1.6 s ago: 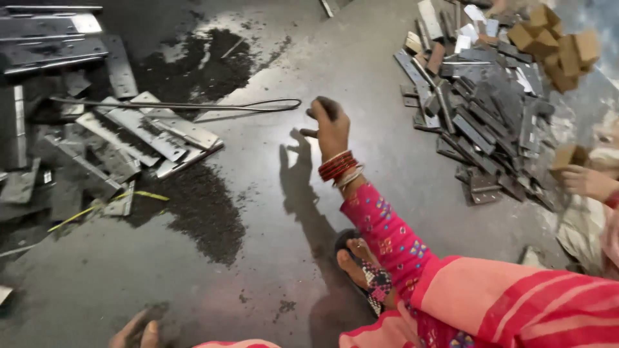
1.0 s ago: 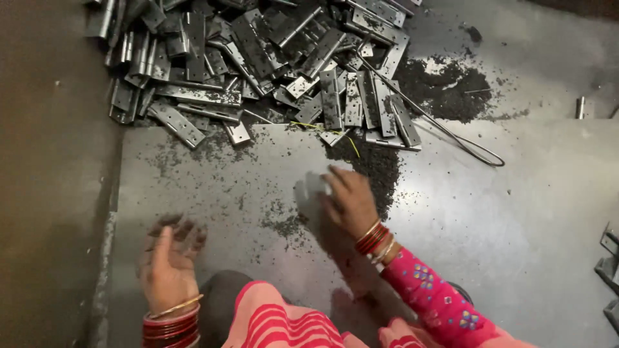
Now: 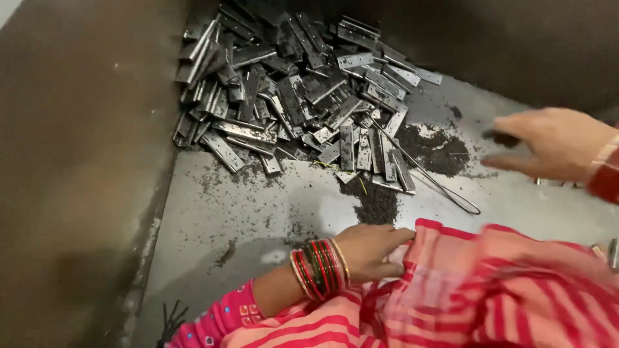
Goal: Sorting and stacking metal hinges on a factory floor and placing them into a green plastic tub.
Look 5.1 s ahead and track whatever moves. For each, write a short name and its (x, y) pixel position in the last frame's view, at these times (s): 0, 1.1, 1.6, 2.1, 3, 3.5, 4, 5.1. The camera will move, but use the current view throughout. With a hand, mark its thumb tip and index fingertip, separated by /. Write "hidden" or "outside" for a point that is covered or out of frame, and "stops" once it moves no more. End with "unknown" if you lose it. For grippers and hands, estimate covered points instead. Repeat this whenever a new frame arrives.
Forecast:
long hooked metal wire tool: (426, 172) (426, 172) (426, 172) (426, 172) (444, 93) (450, 81) stops
bundle of steel hinges: (372, 153) (372, 153) (372, 153) (372, 153) (372, 153) (361, 110) (363, 110) (364, 106)
left hand: (404, 276)/(414, 231) outside outside (403, 289)/(392, 274) (338, 120)/(312, 112) (353, 128)/(320, 123) (357, 135)/(322, 130) (360, 133)/(346, 120)

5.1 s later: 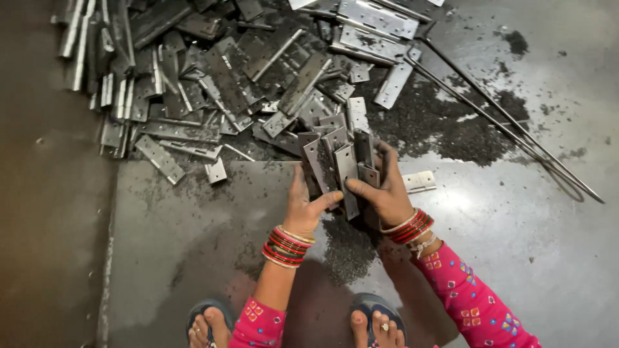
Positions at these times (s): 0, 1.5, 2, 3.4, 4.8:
bundle of steel hinges: (339, 166) (281, 208) (283, 199) (292, 222) outside
left hand: (339, 194)/(321, 162) (289, 233)/(233, 173) (290, 221)/(273, 181) (287, 244)/(271, 221) outside
right hand: (348, 185)/(364, 150) (286, 251)/(284, 168) (278, 234)/(277, 185) (279, 268)/(283, 208) outside

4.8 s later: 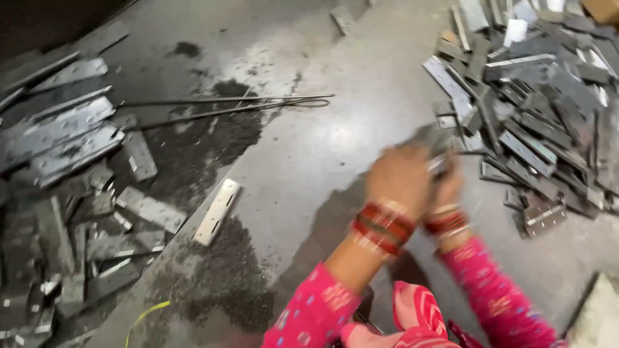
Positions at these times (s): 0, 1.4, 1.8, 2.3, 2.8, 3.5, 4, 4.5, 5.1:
bundle of steel hinges: hidden (56, 200) (56, 200) (56, 200) (59, 204) (64, 225) (56, 228) (64, 229) (66, 234)
single steel hinge: (217, 212) (209, 200) (216, 218) (41, 182) hidden hidden hidden hidden hidden
left hand: (414, 175)/(408, 160) (200, 225)/(191, 224) (199, 251)/(193, 249) outside outside/(0, 288) (10, 287)/(39, 284) outside/(26, 271) (7, 279)/(29, 289) (3, 299)/(4, 289)
right hand: (441, 149)/(412, 145) (251, 206)/(250, 199) (221, 223)/(221, 214) (17, 198)/(43, 171) (14, 188)/(25, 146) (45, 240)/(85, 194) (29, 223)/(38, 203) outside (21, 240)/(46, 208)

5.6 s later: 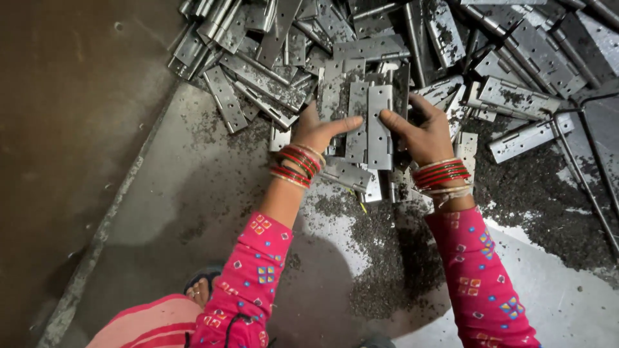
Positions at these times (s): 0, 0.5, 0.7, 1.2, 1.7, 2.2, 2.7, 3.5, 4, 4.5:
bundle of steel hinges: (366, 116) (351, 159) (351, 168) (346, 185) (321, 204) (315, 198) (305, 221) (267, 229) (278, 243) (258, 241)
left hand: (357, 122)/(340, 97) (342, 177)/(306, 128) (335, 193)/(286, 128) (326, 216)/(327, 157) (321, 217)/(307, 188) (303, 224)/(286, 190) (310, 240)/(278, 185) (287, 284)/(246, 204) (291, 268)/(259, 215) (257, 258)/(222, 216)
right hand: (385, 112)/(391, 99) (361, 182)/(372, 159) (356, 204)/(373, 166) (340, 234)/(354, 172) (323, 237)/(332, 190) (310, 251)/(322, 195) (298, 261)/(307, 195) (288, 271)/(275, 208) (287, 260)/(275, 201) (254, 269)/(257, 207)

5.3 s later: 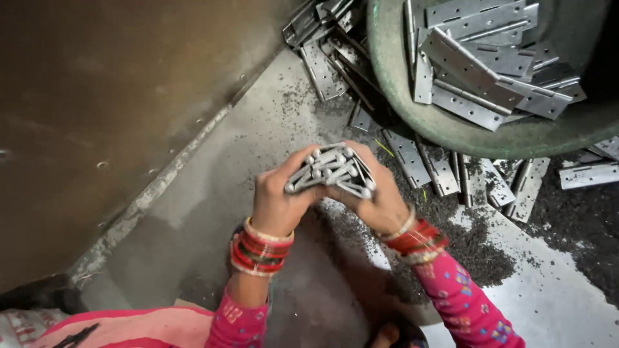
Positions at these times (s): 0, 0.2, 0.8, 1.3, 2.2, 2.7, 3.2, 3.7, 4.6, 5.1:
green plastic tub: (498, 63) (498, 63) (498, 63) (498, 63) (498, 63) (498, 63) (498, 63) (498, 63) (392, 54) (329, 80)
bundle of steel hinges: (331, 171) (333, 190) (345, 186) (337, 171) (399, 243) outside outside hidden hidden hidden
left hand: (333, 189)/(315, 152) (329, 200)/(301, 140) (341, 188)/(332, 152) (331, 186)/(315, 151) (430, 248)/(396, 215) (419, 183)/(419, 171) (333, 126)/(342, 97) (401, 93)/(403, 28) (363, 138)/(372, 84) (249, 27)/(259, 18)
right hand: (327, 196)/(336, 151) (330, 214)/(338, 149) (334, 203)/(347, 153) (329, 198)/(340, 158) (396, 243)/(392, 216) outside outside outside (394, 169)/(405, 163) (380, 203)/(406, 202)

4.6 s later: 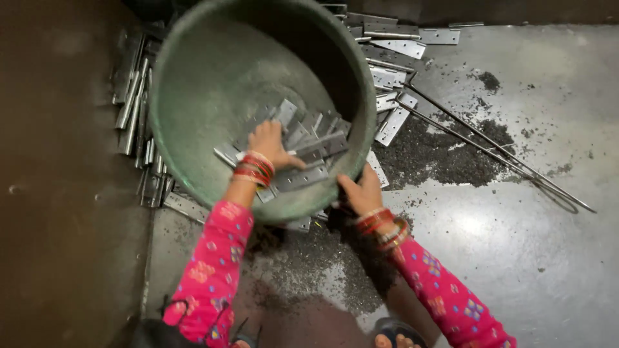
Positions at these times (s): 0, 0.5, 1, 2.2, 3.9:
green plastic tub: (263, 108) (247, 152) (468, 216) outside hidden
left hand: (304, 166)/(278, 125) (170, 154)/(172, 142) unknown
right hand: (339, 173)/(345, 161) (346, 207)/(367, 189) (490, 318)/(480, 302) outside (447, 274)/(445, 261)

